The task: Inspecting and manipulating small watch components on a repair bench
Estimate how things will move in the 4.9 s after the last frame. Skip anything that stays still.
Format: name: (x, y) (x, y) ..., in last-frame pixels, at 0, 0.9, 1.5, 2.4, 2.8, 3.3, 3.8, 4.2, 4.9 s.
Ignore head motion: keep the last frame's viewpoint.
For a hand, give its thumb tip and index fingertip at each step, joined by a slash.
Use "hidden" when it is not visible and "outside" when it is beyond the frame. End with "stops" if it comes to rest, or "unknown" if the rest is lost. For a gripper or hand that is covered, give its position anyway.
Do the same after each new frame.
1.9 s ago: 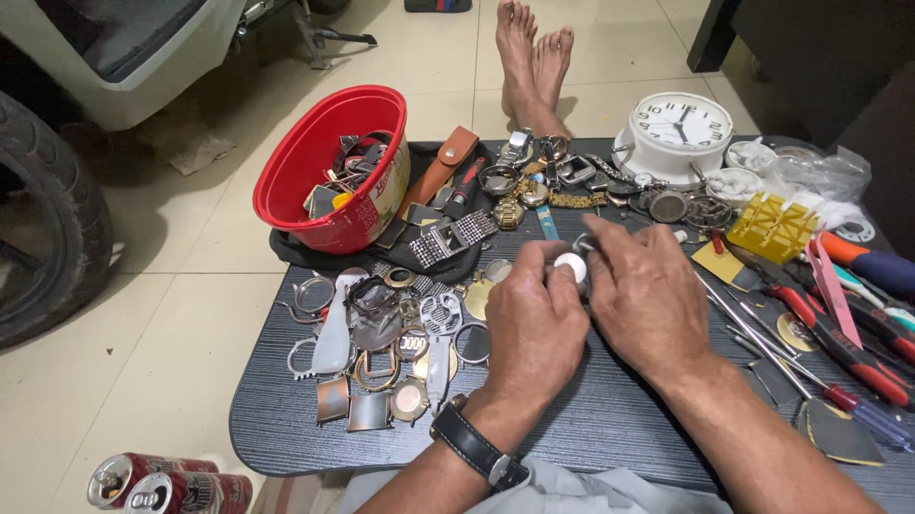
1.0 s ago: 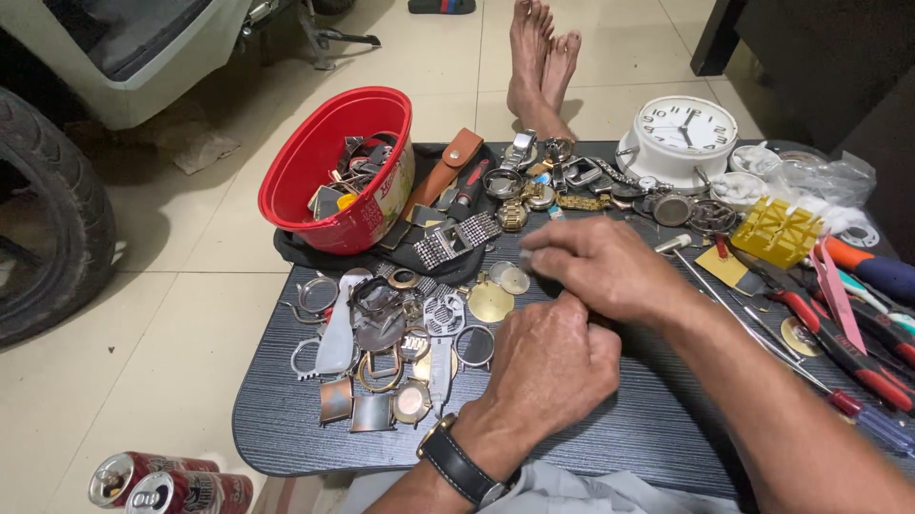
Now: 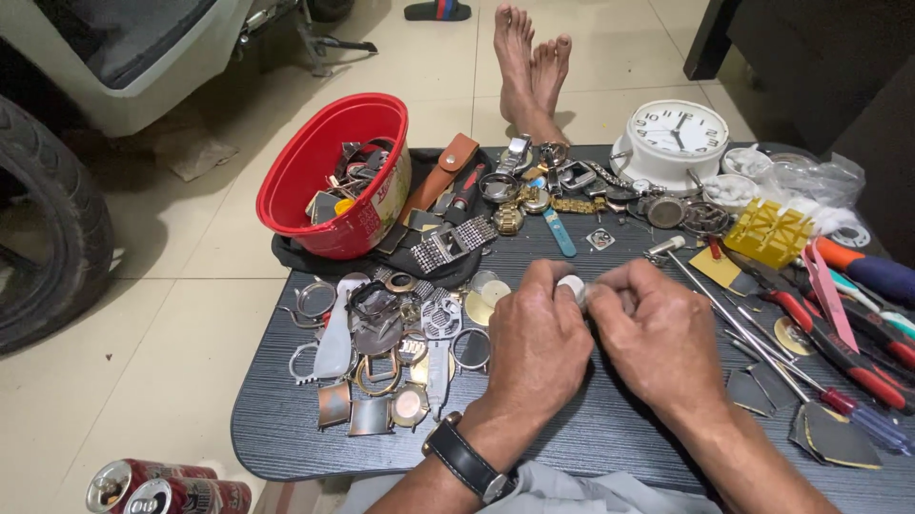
left hand: (562, 291)/(573, 274) (564, 287)/(568, 271) (561, 287)/(576, 259) (564, 289)/(583, 262) (567, 291)/(580, 268) (562, 284)/(572, 261) (571, 285)/(560, 243) (565, 270)/(573, 270) (561, 275)/(570, 260)
right hand: (598, 297)/(597, 295) (607, 305)/(608, 314) (620, 300)/(612, 296) (611, 298)/(605, 298) (611, 298)/(610, 312) (627, 291)/(624, 295) (588, 297)/(583, 281) (600, 297)/(589, 297) (603, 298)/(601, 311)

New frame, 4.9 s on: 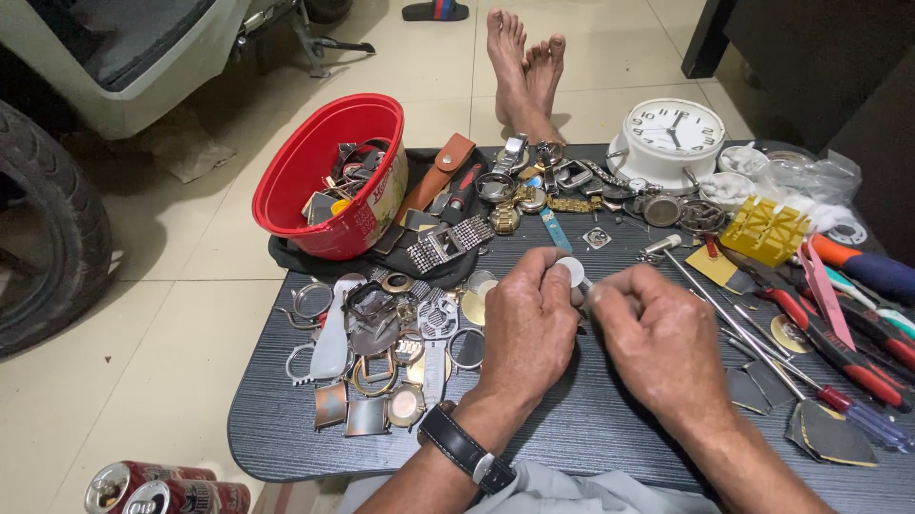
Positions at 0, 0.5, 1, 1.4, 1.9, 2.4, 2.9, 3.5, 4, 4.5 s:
left hand: (560, 274)/(569, 258) (566, 276)/(576, 262) (568, 278)/(575, 269) (575, 275)/(580, 275) (569, 275)/(584, 289) (568, 276)/(581, 287) (571, 277)/(576, 290) (571, 279)/(577, 291) (568, 276)/(579, 283) (575, 289)/(593, 283)
right hand: (602, 297)/(600, 310) (602, 301)/(600, 314) (602, 300)/(600, 312) (606, 296)/(606, 312) (608, 294)/(602, 295) (606, 300)/(599, 303) (605, 306)/(601, 318) (604, 308)/(598, 317) (614, 294)/(603, 290) (610, 294)/(602, 289)

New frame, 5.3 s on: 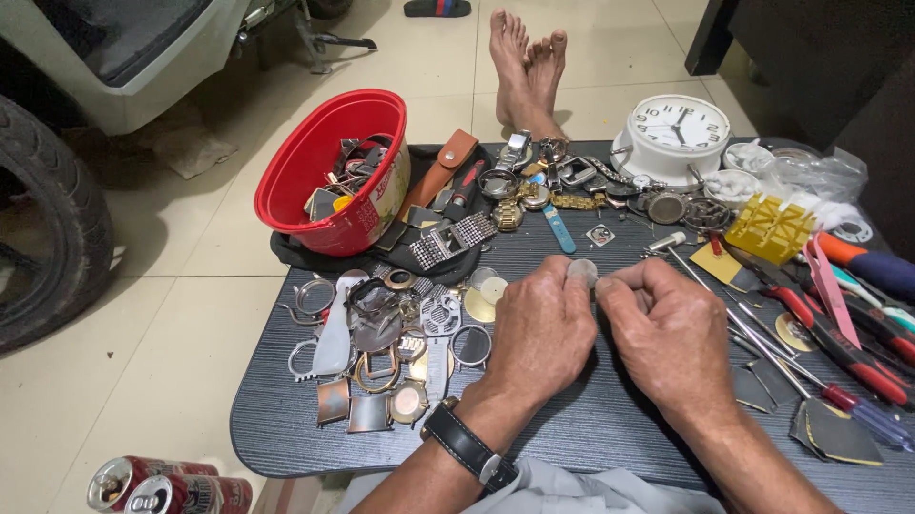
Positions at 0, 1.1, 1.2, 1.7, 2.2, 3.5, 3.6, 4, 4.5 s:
small silver watch dial: (582, 273) (544, 267) (544, 267) hidden hidden hidden hidden hidden hidden
small gold watch dial: (493, 290) hidden hidden hidden (584, 261) stops
left hand: (577, 275)/(588, 287) (505, 268)/(504, 254) (490, 286)/(476, 269) (561, 268)/(565, 269) (574, 272)/(571, 249) (576, 264)/(578, 257) (575, 267)/(578, 259) (568, 269)/(577, 251) (566, 267)/(575, 249)
right hand: (607, 291)/(602, 290) (610, 276)/(607, 273) (611, 276)/(608, 273) (619, 272)/(612, 272) (610, 284)/(606, 282) (602, 293)/(594, 292) (609, 287)/(601, 286) stops

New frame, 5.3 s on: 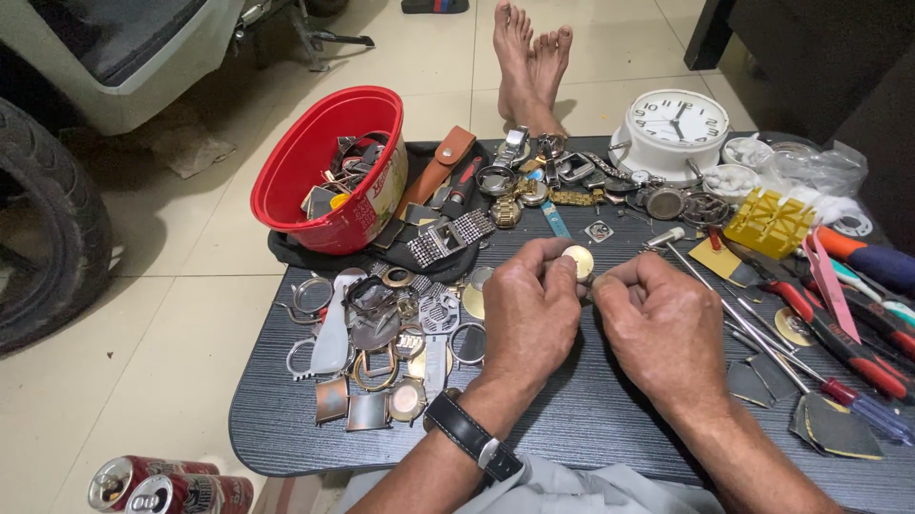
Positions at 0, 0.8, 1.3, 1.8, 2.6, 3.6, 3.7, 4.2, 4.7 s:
left hand: (565, 263)/(576, 246) (567, 261)/(586, 248) (569, 265)/(572, 241) (584, 268)/(588, 242) (570, 265)/(595, 229) (564, 259)/(582, 245) stops
right hand: (608, 292)/(602, 291) (609, 280)/(603, 276) (609, 282)/(603, 282) (608, 287)/(600, 284) (605, 276)/(605, 260) (602, 292)/(598, 297) (605, 285)/(603, 291) stops

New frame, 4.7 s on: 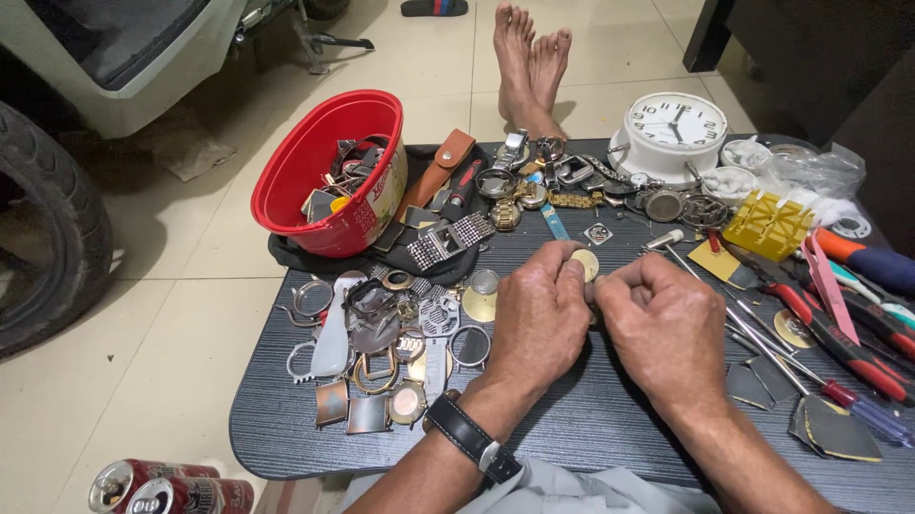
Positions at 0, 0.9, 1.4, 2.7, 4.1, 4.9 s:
right hand: (610, 288)/(606, 293) (608, 297)/(602, 299) (610, 295)/(604, 295) (606, 294)/(600, 296) (608, 292)/(602, 296) (610, 298)/(608, 316)

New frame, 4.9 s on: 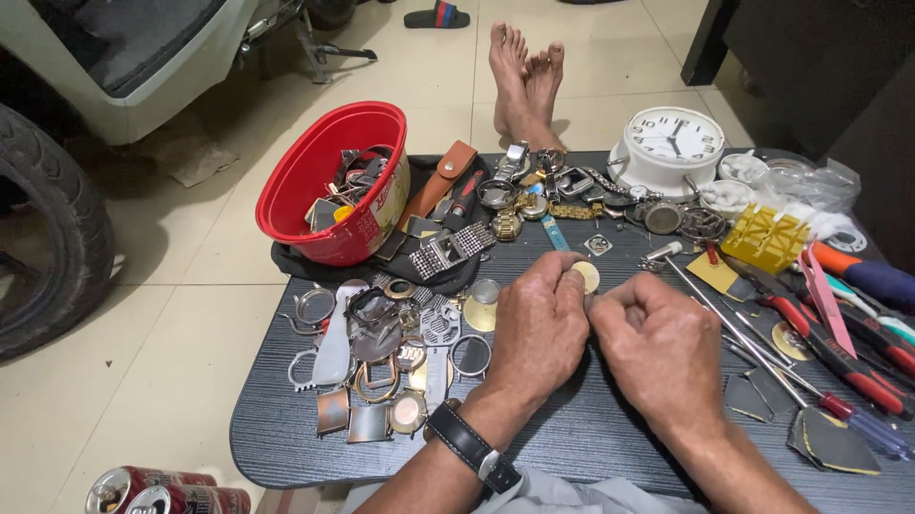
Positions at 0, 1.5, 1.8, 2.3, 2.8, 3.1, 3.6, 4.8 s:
right hand: (611, 306)/(608, 324) (612, 304)/(605, 306) (612, 297)/(608, 300) (610, 297)/(605, 304) (613, 297)/(613, 317) (607, 303)/(603, 306) (611, 305)/(606, 310) (608, 295)/(605, 298)

